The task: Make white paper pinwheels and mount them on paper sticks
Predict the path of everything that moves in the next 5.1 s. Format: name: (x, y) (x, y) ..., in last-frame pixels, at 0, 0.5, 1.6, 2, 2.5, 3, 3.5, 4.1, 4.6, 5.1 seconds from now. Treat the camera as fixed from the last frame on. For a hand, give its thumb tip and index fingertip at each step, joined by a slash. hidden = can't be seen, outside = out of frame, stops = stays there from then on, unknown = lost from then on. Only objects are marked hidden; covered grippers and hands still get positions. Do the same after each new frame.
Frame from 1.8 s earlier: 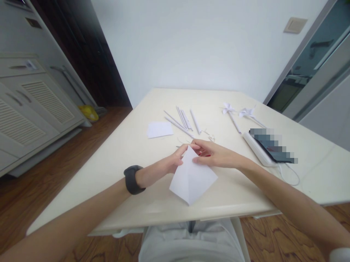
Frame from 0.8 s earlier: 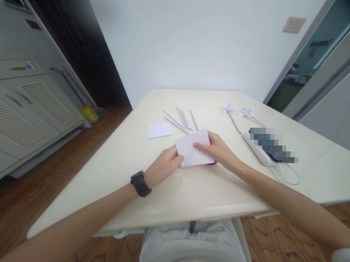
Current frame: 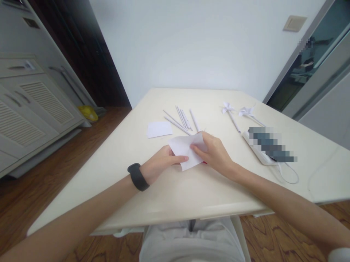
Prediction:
left hand: (191, 157)/(195, 145) (186, 151)/(193, 144) (191, 154)/(195, 148) (188, 152)/(187, 160) (188, 155)/(188, 162) (189, 160)/(188, 165) (189, 164)/(189, 166) (191, 161)/(190, 167) (189, 161)/(188, 164) (189, 159)/(186, 163)
right hand: (195, 146)/(194, 144) (188, 160)/(177, 139) (190, 158)/(187, 149) (194, 153)/(190, 150) (194, 153)/(193, 149) stops

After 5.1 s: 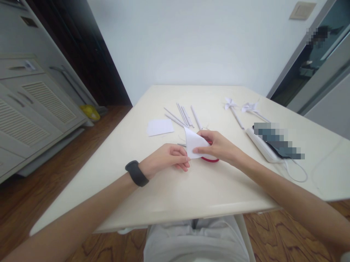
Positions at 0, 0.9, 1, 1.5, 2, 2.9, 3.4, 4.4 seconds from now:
white square paper sheet: (194, 145) (196, 145) (195, 145) (195, 143) (194, 142) (193, 140) (191, 136) (188, 133)
left hand: (191, 158)/(188, 162) (189, 158)/(184, 160) (189, 158)/(184, 160) (187, 155)/(183, 158) (186, 155)/(182, 156) (185, 151)/(180, 153) (184, 149)/(179, 151) (182, 145)/(177, 148)
right hand: (196, 151)/(195, 146) (203, 139)/(205, 142) (203, 138)/(205, 141) (203, 135)/(203, 138) (202, 138)/(204, 141) (203, 138)/(205, 141) (204, 140)/(208, 141) (206, 137)/(208, 139)

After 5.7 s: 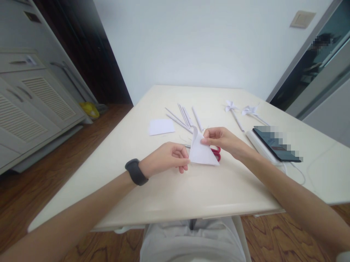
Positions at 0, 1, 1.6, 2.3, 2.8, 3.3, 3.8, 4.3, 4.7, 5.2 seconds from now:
white square paper sheet: (201, 151) (201, 155) (204, 159) (204, 163) (205, 164) (200, 152) (202, 150) (199, 151) (195, 142) (190, 135)
left hand: (191, 162)/(186, 163) (190, 166)/(187, 167) (191, 169)/(187, 169) (191, 171)/(187, 172) (191, 171)/(187, 173) (189, 161)/(186, 163) (190, 159)/(186, 161) (192, 159)/(185, 162) (189, 151)/(183, 156) (185, 146)/(178, 151)

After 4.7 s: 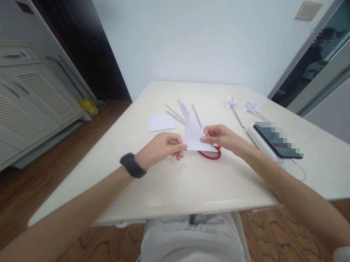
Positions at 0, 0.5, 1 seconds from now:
white square paper sheet: (196, 138) (191, 131) (189, 128)
left hand: (189, 147)/(183, 152) (185, 141)/(178, 146) (185, 139)/(178, 144)

